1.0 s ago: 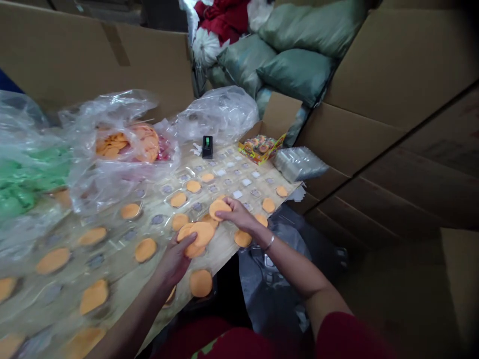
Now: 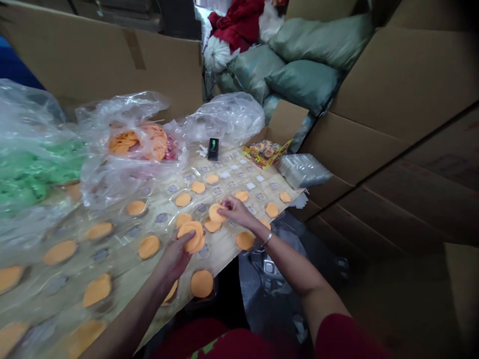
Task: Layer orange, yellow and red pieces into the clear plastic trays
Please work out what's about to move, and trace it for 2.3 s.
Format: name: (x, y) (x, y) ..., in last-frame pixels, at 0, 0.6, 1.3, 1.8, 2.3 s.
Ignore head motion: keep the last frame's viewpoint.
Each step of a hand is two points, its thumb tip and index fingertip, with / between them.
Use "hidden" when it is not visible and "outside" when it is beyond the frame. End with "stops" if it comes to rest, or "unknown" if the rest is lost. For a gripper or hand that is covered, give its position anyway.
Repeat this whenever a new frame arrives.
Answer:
orange round slice: (217, 212) (235, 196) (252, 181) stops
orange round slice: hidden hidden hidden (227, 188) (259, 173)
left hand: (198, 234)/(197, 225) (197, 233)/(194, 224) (198, 226)/(201, 223) (188, 224)/(194, 218) (190, 228)/(190, 220)
right hand: (221, 208)/(225, 205) (240, 185)/(239, 183) (199, 234)/(200, 232) (233, 187)/(232, 180) (262, 173)/(260, 169)

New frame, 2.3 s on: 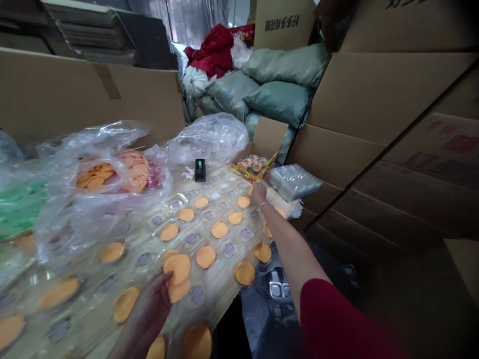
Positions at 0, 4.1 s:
right hand: (254, 189)/(252, 185) (218, 189)/(215, 187)

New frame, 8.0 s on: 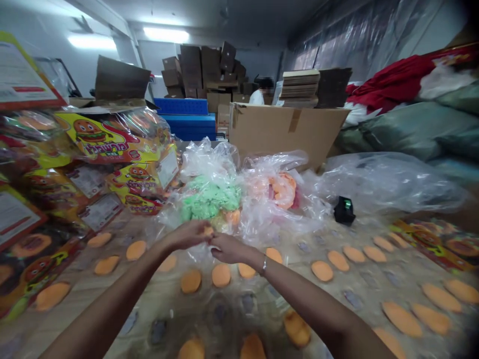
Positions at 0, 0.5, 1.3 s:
clear bag of yellow slices: (223, 223) (223, 223) (208, 223)
left hand: (205, 231)/(204, 227) (181, 222)/(171, 211) (202, 214)/(212, 203)
right hand: (214, 250)/(206, 244) (199, 209)/(213, 188) (219, 173)/(222, 171)

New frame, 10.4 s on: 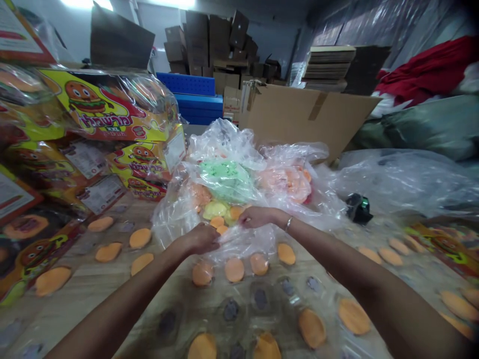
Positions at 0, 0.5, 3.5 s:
clear bag of green pieces: (226, 179) (226, 179) (214, 157)
clear bag of yellow slices: (218, 215) (219, 214) (225, 201)
left hand: (217, 244)/(215, 246) (209, 201)/(205, 208) (215, 173)/(210, 175)
right hand: (246, 226)/(244, 230) (236, 194)/(233, 196) unknown

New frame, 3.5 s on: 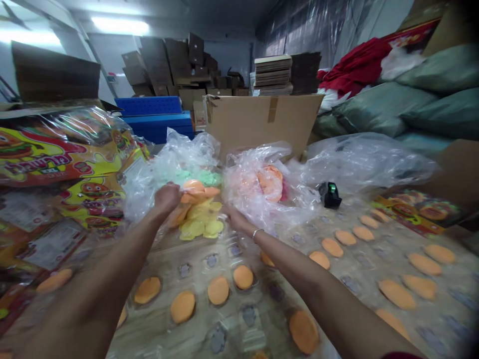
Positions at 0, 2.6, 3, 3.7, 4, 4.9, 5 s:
clear bag of green pieces: (180, 177) (178, 202) stops
clear bag of yellow slices: (202, 219) (232, 245) (222, 242) (225, 267) stops
handful of yellow slices: hidden hidden hidden (229, 228) (231, 235) (239, 222) (238, 236)
left hand: (185, 193)/(180, 196) (233, 226)/(231, 233) (185, 244)/(179, 248) (230, 239)/(225, 239) (223, 257)/(222, 234) (239, 239)/(223, 199) (240, 258)/(221, 210)

